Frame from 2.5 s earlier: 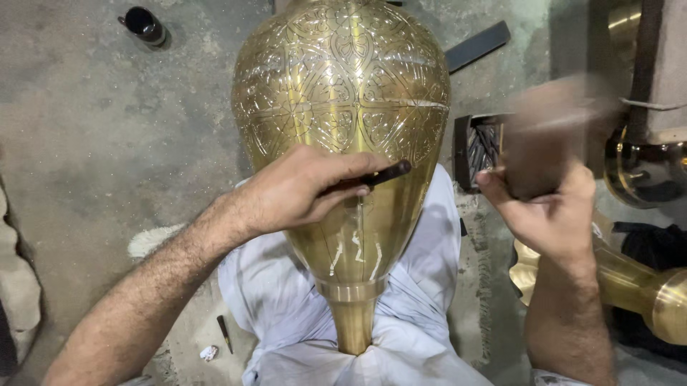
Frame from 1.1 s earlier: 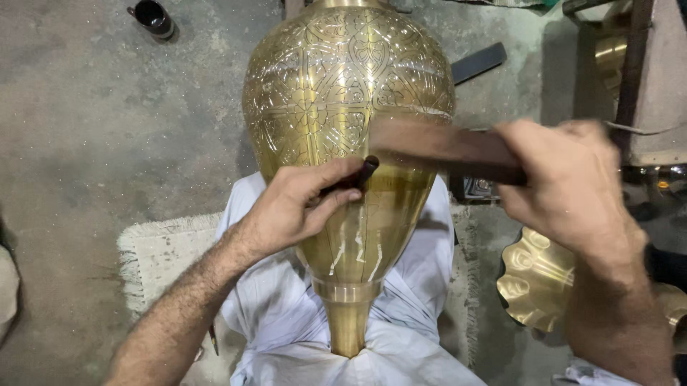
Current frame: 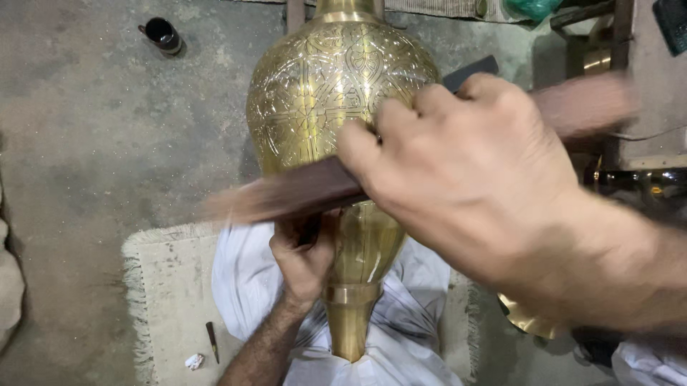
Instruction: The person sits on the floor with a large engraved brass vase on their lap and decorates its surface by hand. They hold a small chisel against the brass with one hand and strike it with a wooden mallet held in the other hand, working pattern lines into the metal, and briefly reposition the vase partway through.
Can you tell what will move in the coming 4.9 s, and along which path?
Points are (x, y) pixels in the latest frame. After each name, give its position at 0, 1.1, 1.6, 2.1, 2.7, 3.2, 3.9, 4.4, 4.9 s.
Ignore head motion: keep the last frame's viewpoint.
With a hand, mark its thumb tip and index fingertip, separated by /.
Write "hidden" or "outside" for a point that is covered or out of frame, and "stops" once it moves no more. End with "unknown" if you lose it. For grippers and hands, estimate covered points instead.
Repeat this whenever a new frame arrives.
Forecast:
small dark metal chisel: (309, 226) (395, 165) (412, 170) (438, 211) (442, 207) (436, 202) (414, 192) (384, 201) (389, 206)
flat wooden mallet: (419, 153) (492, 106) (521, 157) (464, 221) (501, 238) (582, 206) (537, 154) (522, 163) (472, 134)
left hand: (331, 215)/(321, 201) (391, 187)/(389, 153) (411, 196)/(414, 163) (416, 213)/(452, 217) (427, 210)/(460, 210) (409, 208)/(440, 198) (400, 211)/(413, 180) (390, 215)/(383, 190) (395, 221)/(383, 195)
right hand: (388, 160)/(401, 134) (521, 126)/(524, 97) (501, 203)/(512, 168) (448, 240)/(470, 227) (479, 228)/(503, 221) (508, 206)/(531, 197) (530, 186)/(548, 161) (528, 168)/(537, 139) (506, 157)/(520, 130)

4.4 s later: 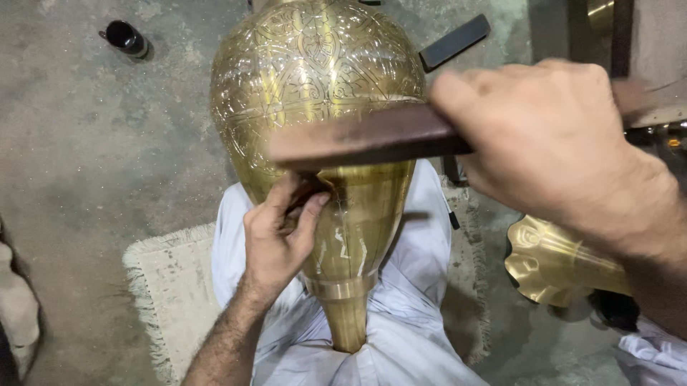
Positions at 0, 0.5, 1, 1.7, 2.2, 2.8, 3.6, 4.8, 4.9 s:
small dark metal chisel: (310, 184) (320, 189) (348, 180) (386, 201) (398, 225) (404, 237) (330, 191) (277, 233) (279, 239)
flat wooden mallet: (440, 129) (379, 100) (433, 124) (466, 187) (509, 248) (459, 243) (461, 153) (359, 156) (254, 205)
left hand: (319, 199)/(307, 172) (330, 204)/(312, 178) (347, 202)/(341, 172) (376, 216)/(391, 199) (367, 232)/(410, 217) (363, 236)/(387, 233) (320, 209)/(335, 175) (299, 230)/(287, 213) (299, 232)/(286, 214)
right hand: (448, 134)/(452, 98) (423, 123)/(432, 89) (470, 136)/(471, 119) (482, 199)/(490, 168) (457, 233)/(485, 224) (433, 236)/(447, 234) (441, 179)/(444, 157) (316, 153)/(306, 138) (275, 171)/(259, 154)

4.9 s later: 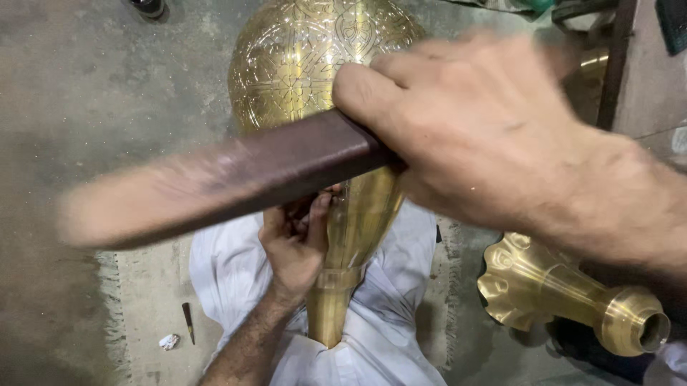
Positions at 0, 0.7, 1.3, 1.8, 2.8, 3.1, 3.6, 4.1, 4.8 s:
small dark metal chisel: (302, 208) (309, 208) (315, 210) (329, 184) (384, 164) (411, 172) (409, 179) (398, 173) (395, 172)
flat wooden mallet: (333, 145) (445, 117) (451, 109) (438, 105) (482, 133) (548, 163) (442, 193) (484, 194) (483, 179)
left hand: (322, 204)/(312, 186) (331, 208)/(308, 202) (330, 210)/(317, 186) (338, 186)/(340, 164) (378, 181)/(391, 161) (390, 185)/(421, 159) (379, 185)/(417, 171) (384, 182)/(410, 170) (380, 181)/(404, 168)
right hand: (359, 116)/(353, 95) (426, 127)/(444, 111) (371, 134)/(391, 106) (451, 91)/(443, 70) (504, 137)/(506, 110) (496, 176)/(511, 161) (433, 213)/(449, 195) (467, 195)/(488, 185) (469, 192)/(487, 181)

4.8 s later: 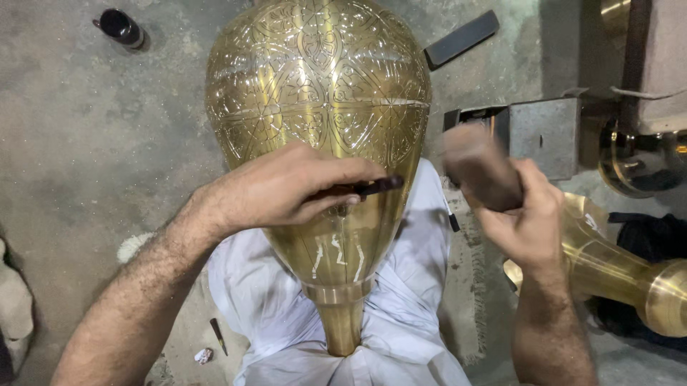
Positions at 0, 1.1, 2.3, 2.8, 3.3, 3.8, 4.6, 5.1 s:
small dark metal chisel: (372, 188) (368, 187) (366, 187) (319, 181) (294, 205) (304, 213) (374, 206) (376, 207)
flat wooden mallet: (489, 175) (428, 200) (474, 177) (471, 157) (399, 145) (434, 134) (461, 201) (459, 210)
left hand: (356, 201)/(384, 181) (352, 204)/(379, 180) (353, 207)/(373, 183) (327, 205)/(316, 167) (315, 215)/(307, 201) (321, 214)/(314, 187) (361, 220)/(387, 195) (351, 223)/(386, 199)
right hand: (474, 191)/(495, 177) (416, 227)/(433, 207) (491, 194)/(505, 165) (481, 173)/(482, 143) (401, 146)/(402, 115) (430, 128)/(421, 101) (461, 212)/(475, 198) (435, 231)/(453, 212)

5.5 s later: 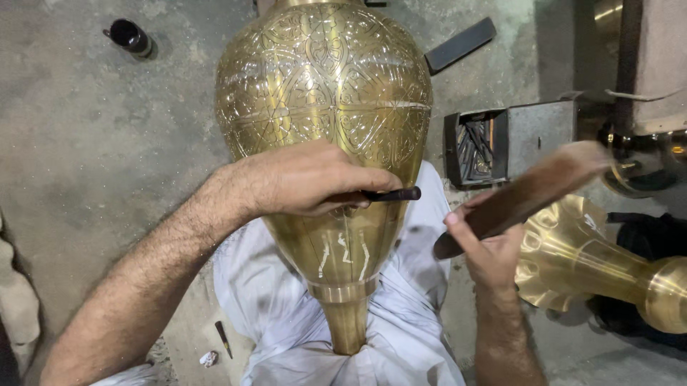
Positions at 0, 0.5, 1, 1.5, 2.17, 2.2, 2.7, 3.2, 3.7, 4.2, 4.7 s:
small dark metal chisel: (386, 196) (371, 197) (338, 187) (293, 220) (289, 223) (291, 221) (300, 222) (329, 196) (380, 195) (354, 192) (318, 220)
flat wooden mallet: (515, 204) (535, 188) (494, 109) (412, 144) (399, 122) (378, 137) (338, 165) (436, 134) (483, 163) (456, 176) (396, 165)
left hand: (363, 202)/(398, 189) (349, 203)/(385, 185) (334, 210)/(343, 175) (301, 226)/(298, 202) (314, 224)/(295, 217) (316, 222)/(296, 217) (318, 221)/(310, 205) (338, 212)/(334, 190) (360, 212)/(389, 183) (348, 214)/(356, 175) (330, 230)/(316, 211)
right hand: (449, 217)/(466, 210) (471, 196)/(495, 177) (467, 165)/(478, 139) (387, 146)/(382, 125) (389, 132)/(376, 105) (388, 138)/(373, 109) (371, 144)/(363, 121) (456, 141)/(448, 111) (460, 190)/(473, 175) (468, 203)/(477, 180) (445, 174)/(443, 138)

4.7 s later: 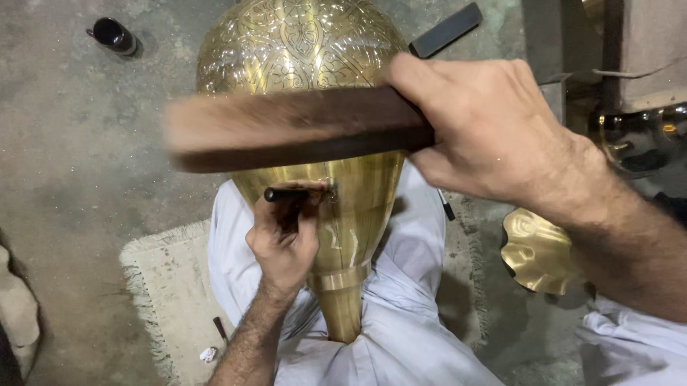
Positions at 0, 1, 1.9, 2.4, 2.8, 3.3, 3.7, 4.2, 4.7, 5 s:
small dark metal chisel: (294, 194) (320, 175) (377, 209) (371, 229) (308, 168) (304, 175) (306, 170) (356, 176) (349, 182) (346, 176)
flat wooden mallet: (360, 123) (394, 99) (463, 240) (445, 249) (407, 149) (366, 120) (405, 120) (452, 163) (425, 184) (458, 167)
left hand: (307, 204)/(291, 184) (321, 196)/(319, 169) (350, 207)/(381, 202) (327, 219)/(362, 219) (312, 192)/(302, 156) (308, 194)/(304, 172) (307, 192)/(297, 157) (322, 192)/(363, 165) (325, 194)/(362, 170) (325, 192)/(352, 169)
right hand: (410, 130)/(403, 91) (437, 130)/(434, 86) (418, 213)/(441, 207) (421, 212)/(438, 218) (424, 158)/(431, 139) (414, 131)/(411, 107) (430, 137)/(439, 106) (431, 188)/(444, 173) (424, 192)/(441, 174) (438, 179)/(449, 170)

